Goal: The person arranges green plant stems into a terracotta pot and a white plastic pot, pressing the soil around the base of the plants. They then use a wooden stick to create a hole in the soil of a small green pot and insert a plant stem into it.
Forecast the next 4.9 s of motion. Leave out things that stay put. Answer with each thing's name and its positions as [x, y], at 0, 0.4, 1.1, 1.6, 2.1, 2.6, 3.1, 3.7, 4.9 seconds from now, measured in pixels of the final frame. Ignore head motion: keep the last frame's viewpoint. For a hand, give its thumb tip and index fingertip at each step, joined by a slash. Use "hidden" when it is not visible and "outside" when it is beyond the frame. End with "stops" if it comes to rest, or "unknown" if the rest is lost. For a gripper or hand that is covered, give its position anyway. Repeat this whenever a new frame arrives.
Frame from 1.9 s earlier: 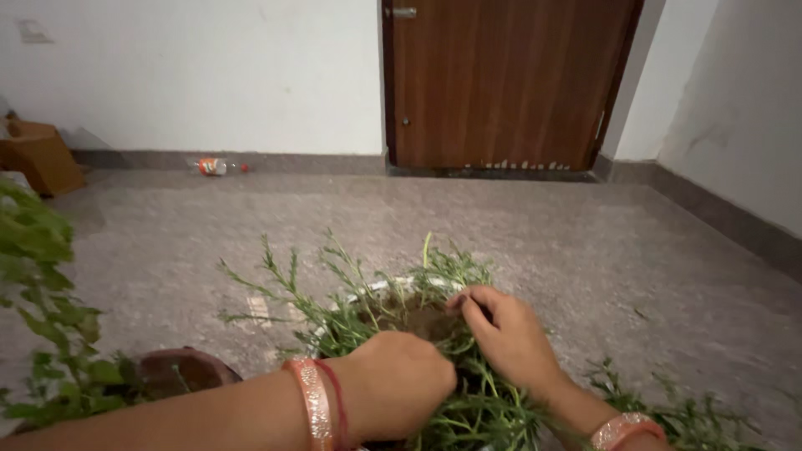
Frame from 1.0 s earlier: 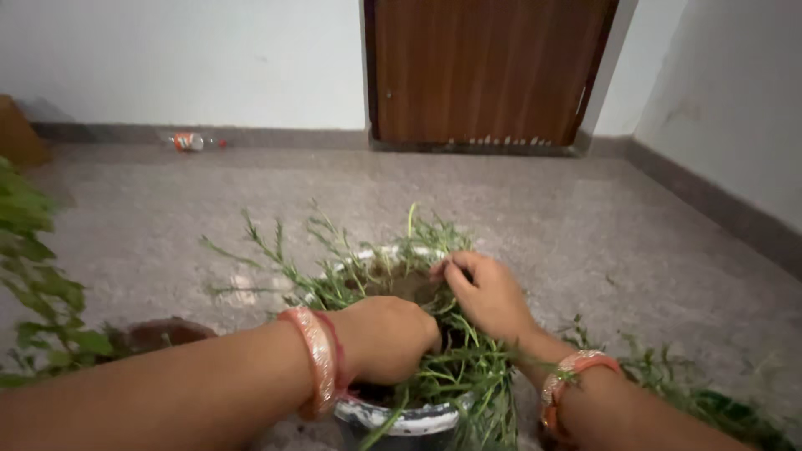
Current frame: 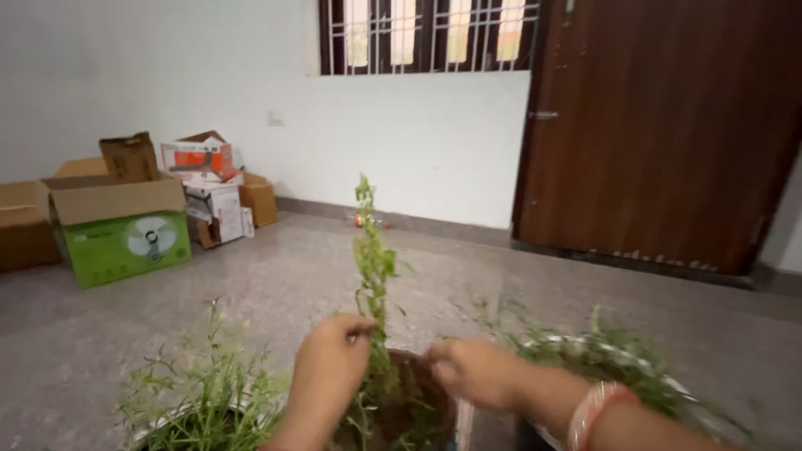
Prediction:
left hand: [363, 333]/[371, 323] [336, 379]/[340, 368] [335, 402]/[345, 373] [322, 402]/[326, 378] [330, 397]/[335, 377] [334, 401]/[337, 367] [337, 412]/[341, 381] [335, 418]/[339, 373] [325, 407]/[334, 376]
right hand: [442, 373]/[429, 364] [400, 401]/[393, 394] [385, 433]/[397, 435] [378, 444]/[382, 449] [380, 450]/outside [397, 426]/[406, 418] [398, 435]/[410, 428] outside/[402, 446] [361, 424]/[351, 421]

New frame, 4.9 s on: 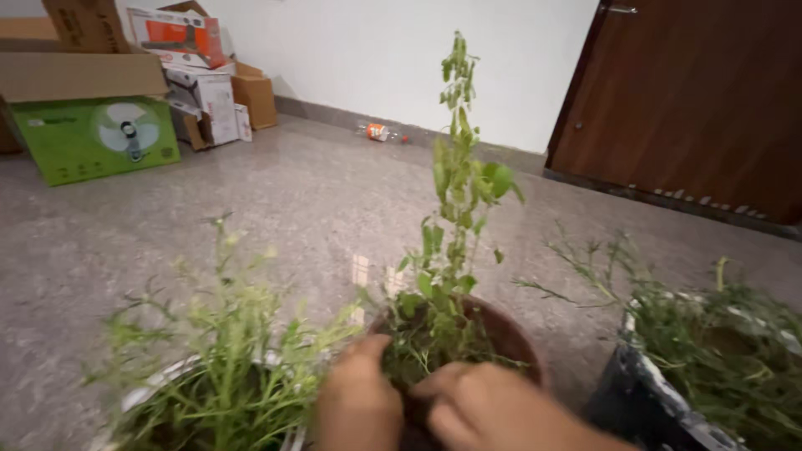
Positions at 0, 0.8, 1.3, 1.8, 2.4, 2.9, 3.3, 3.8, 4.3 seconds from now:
terracotta pot with tall leafy plant: [454, 357] [454, 357] [454, 357] [483, 366] [476, 369] [457, 353] [452, 342] [458, 336] [450, 342]
left hand: [374, 371]/[383, 331] [376, 348]/[389, 320] [398, 349]/[405, 320] [405, 357]/[413, 327] [404, 357]/[408, 327] [382, 346]/[383, 326] [380, 314]/[371, 312] [382, 324]/[372, 315] [387, 343]/[382, 340]
right hand: [444, 414]/[422, 401] [397, 403]/[414, 428] [424, 424]/[437, 415] [433, 430]/[442, 420] [413, 424]/[421, 408] [393, 410]/[399, 406] [373, 373]/[380, 367] [376, 369]/[380, 367] [395, 389]/[399, 384]

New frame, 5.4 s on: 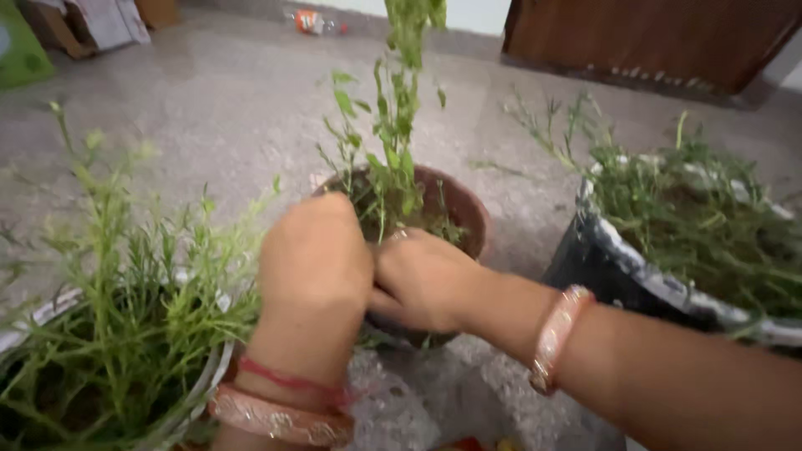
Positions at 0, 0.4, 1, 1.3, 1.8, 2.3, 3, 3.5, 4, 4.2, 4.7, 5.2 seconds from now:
left hand: [342, 238]/[340, 239] [352, 245]/[349, 242] [346, 246]/[345, 230] [384, 230]/[395, 212] [406, 233]/[409, 216] [421, 228]/[419, 206] [414, 219]/[415, 207] [409, 215]/[409, 203] [411, 215]/[414, 204] [412, 215]/[414, 206] [406, 213]/[411, 200] [413, 219]/[417, 213]
right hand: [363, 298]/[373, 288] [377, 313]/[395, 303] [377, 292]/[397, 286] [475, 174]/[471, 189] [439, 234]/[451, 243] [443, 244]/[454, 251] [435, 251]/[444, 247] [428, 251]/[436, 247] [423, 249]/[414, 235] [432, 250]/[418, 239] [425, 253]/[418, 241] [440, 265]/[440, 255]

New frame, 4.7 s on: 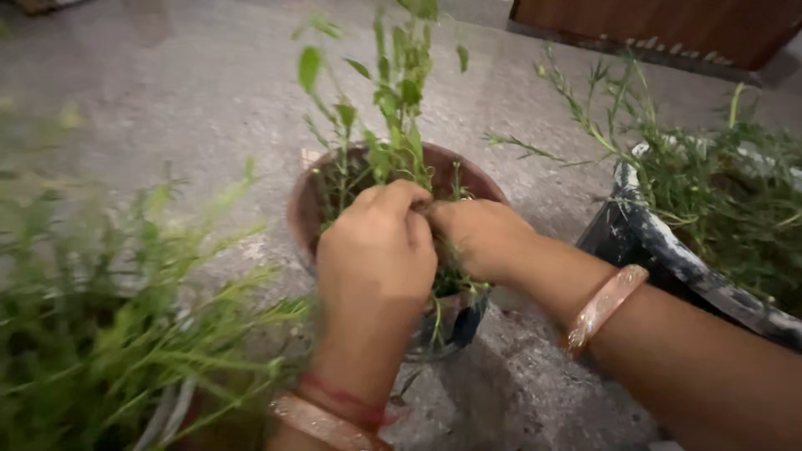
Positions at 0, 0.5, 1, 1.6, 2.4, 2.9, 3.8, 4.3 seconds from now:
left hand: [413, 208]/[419, 191] [421, 215]/[427, 207] [403, 214]/[409, 205] unknown
right hand: [432, 248]/[423, 234] [449, 262]/[448, 251] [425, 257]/[433, 244] [193, 156]/[186, 167] outside outside/[26, 399] outside outside

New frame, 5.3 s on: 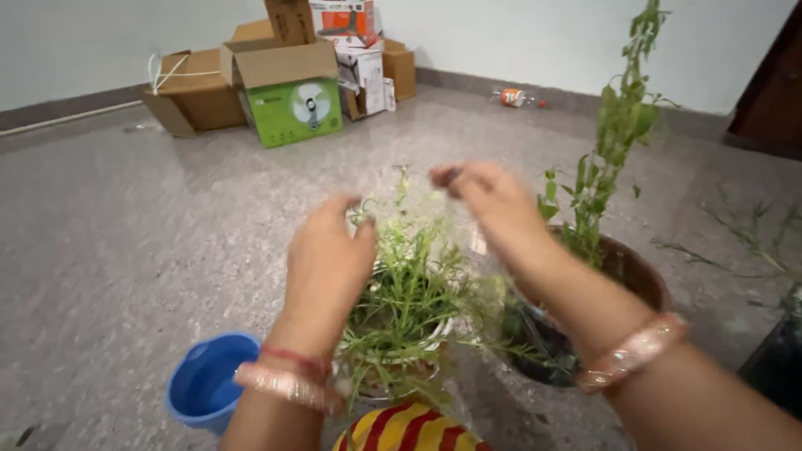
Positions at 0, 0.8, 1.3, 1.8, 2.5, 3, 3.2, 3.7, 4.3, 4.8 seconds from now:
left hand: [369, 221]/[356, 198] [454, 299]/[454, 274] [418, 262]/[412, 258] [408, 189]/[408, 187] [378, 321]/[383, 314] [371, 324]/[365, 326] [371, 328]/[366, 326] [372, 240]/[390, 237] outside outside
right hand: [453, 184]/[437, 184] [514, 215]/[493, 204] [466, 319]/[463, 318] [446, 343]/[442, 344] [444, 340]/[435, 348] [449, 349]/[441, 346] [444, 344]/[436, 348] [478, 311]/[475, 316] outside outside

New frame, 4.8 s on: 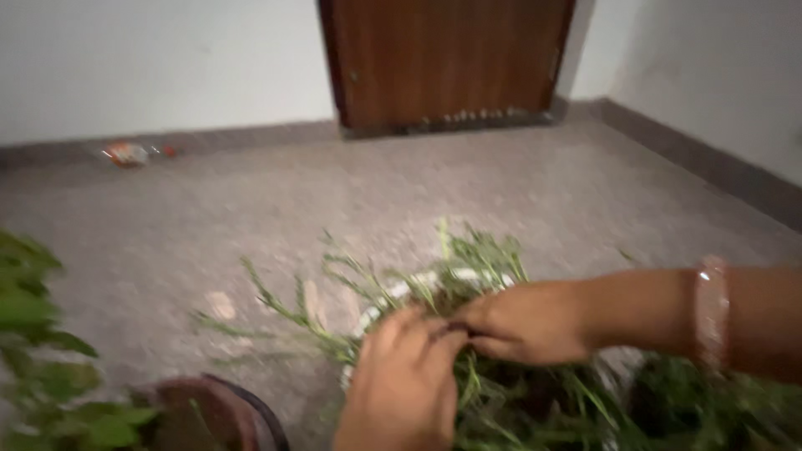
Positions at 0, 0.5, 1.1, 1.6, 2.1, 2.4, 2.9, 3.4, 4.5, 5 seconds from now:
left hand: [442, 359]/[456, 322] [458, 365]/[458, 328] [441, 349]/[436, 315] [338, 421]/[334, 403] [382, 406]/[377, 377] [381, 404]/[379, 378] [386, 402]/[378, 376] [384, 403]/[379, 372] [386, 398]/[380, 364] [385, 392]/[378, 355]
right hand: [475, 354]/[453, 330] [482, 347]/[482, 339] [479, 341]/[479, 335] [464, 344]/[454, 328] [488, 339]/[460, 313] [486, 332]/[468, 309] [482, 329]/[463, 302] [483, 338]/[462, 306] [515, 344]/[464, 304] [536, 403]/[545, 404]

